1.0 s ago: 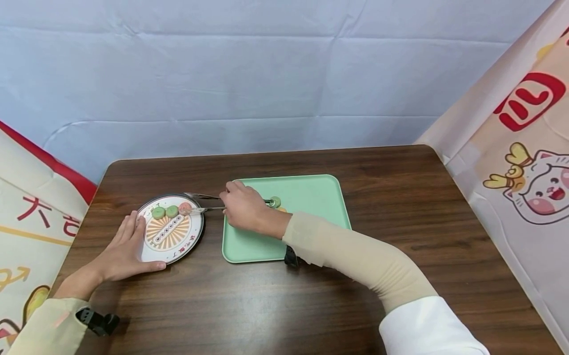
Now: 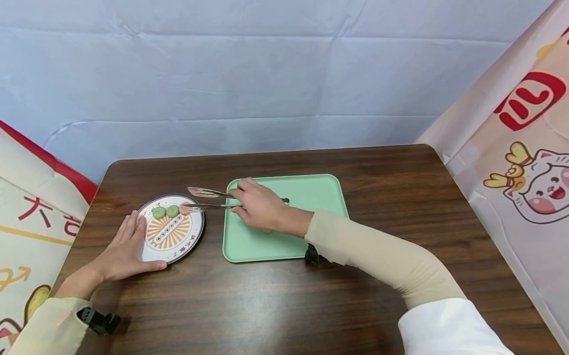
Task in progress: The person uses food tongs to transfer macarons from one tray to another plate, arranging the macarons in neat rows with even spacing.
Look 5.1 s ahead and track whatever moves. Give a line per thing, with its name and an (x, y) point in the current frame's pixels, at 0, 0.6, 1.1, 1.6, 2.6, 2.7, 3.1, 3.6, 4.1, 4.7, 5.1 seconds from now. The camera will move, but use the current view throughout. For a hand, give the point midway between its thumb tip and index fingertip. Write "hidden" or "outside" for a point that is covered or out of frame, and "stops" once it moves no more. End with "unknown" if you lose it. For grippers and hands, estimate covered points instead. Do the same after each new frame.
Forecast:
metal food tongs: (225, 201) (237, 199) (247, 197) (255, 196) (275, 200) (278, 201) (286, 203) (294, 206) (300, 210) (305, 212) (306, 212)
right hand: (238, 201) (250, 199) (259, 198) (267, 197) (286, 202) (288, 203) (296, 206) (304, 209) (310, 211) (315, 213) (316, 214)

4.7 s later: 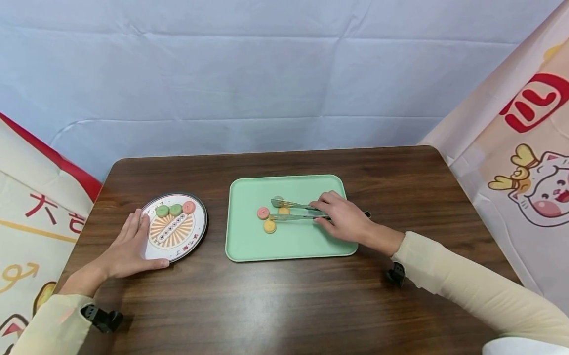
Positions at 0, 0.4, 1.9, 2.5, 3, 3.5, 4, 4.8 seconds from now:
yellow macaron: (284, 212) (284, 212) (280, 210) (280, 211) (280, 209) (280, 206) (279, 203) (275, 199)

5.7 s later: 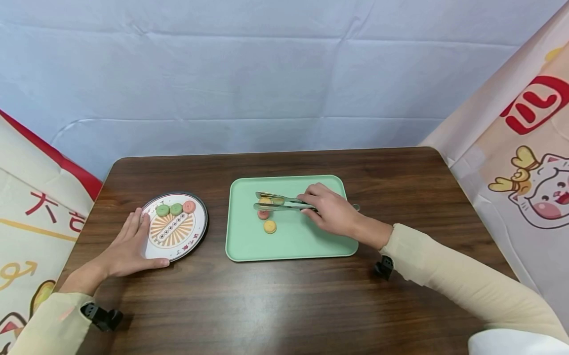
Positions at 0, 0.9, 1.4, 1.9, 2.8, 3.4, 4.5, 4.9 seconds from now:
metal food tongs: (295, 204) (279, 207) (270, 210) (261, 210) (244, 211) (238, 211) (220, 213) (212, 215)
yellow macaron: (266, 201) (249, 206) (240, 210) (231, 211) (213, 211) (207, 211) (191, 214) (183, 215)
right hand: (306, 206) (290, 208) (281, 213) (273, 212) (257, 211) (250, 212) (233, 213) (226, 215)

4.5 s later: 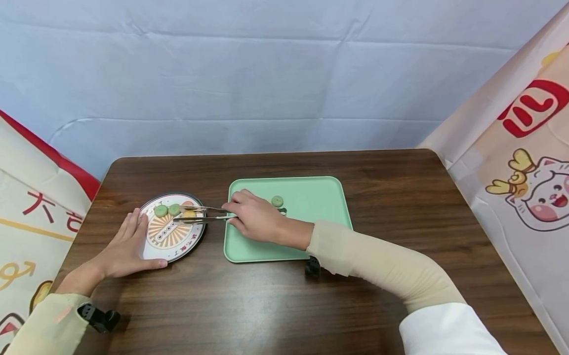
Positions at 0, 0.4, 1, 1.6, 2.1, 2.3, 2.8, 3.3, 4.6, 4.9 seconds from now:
metal food tongs: (219, 214) (211, 216) (204, 217) (196, 218) (194, 221) (193, 223) (192, 225) (187, 225) stops
yellow macaron: (189, 215) (182, 216) (176, 218) (168, 219) (168, 222) (168, 224) (167, 226) (162, 224) stops
right hand: (232, 214) (224, 216) (218, 219) (211, 220) (208, 224) (207, 225) (205, 227) (200, 225) stops

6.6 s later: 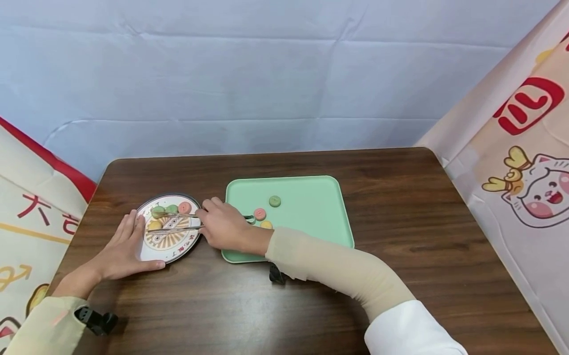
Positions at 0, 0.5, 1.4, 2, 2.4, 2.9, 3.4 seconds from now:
metal food tongs: (191, 222) (202, 218) (220, 212) (236, 200) (250, 193) (267, 192) (282, 194)
right hand: (206, 223) (216, 217) (232, 212) (248, 201) (262, 195) (277, 193) (292, 196)

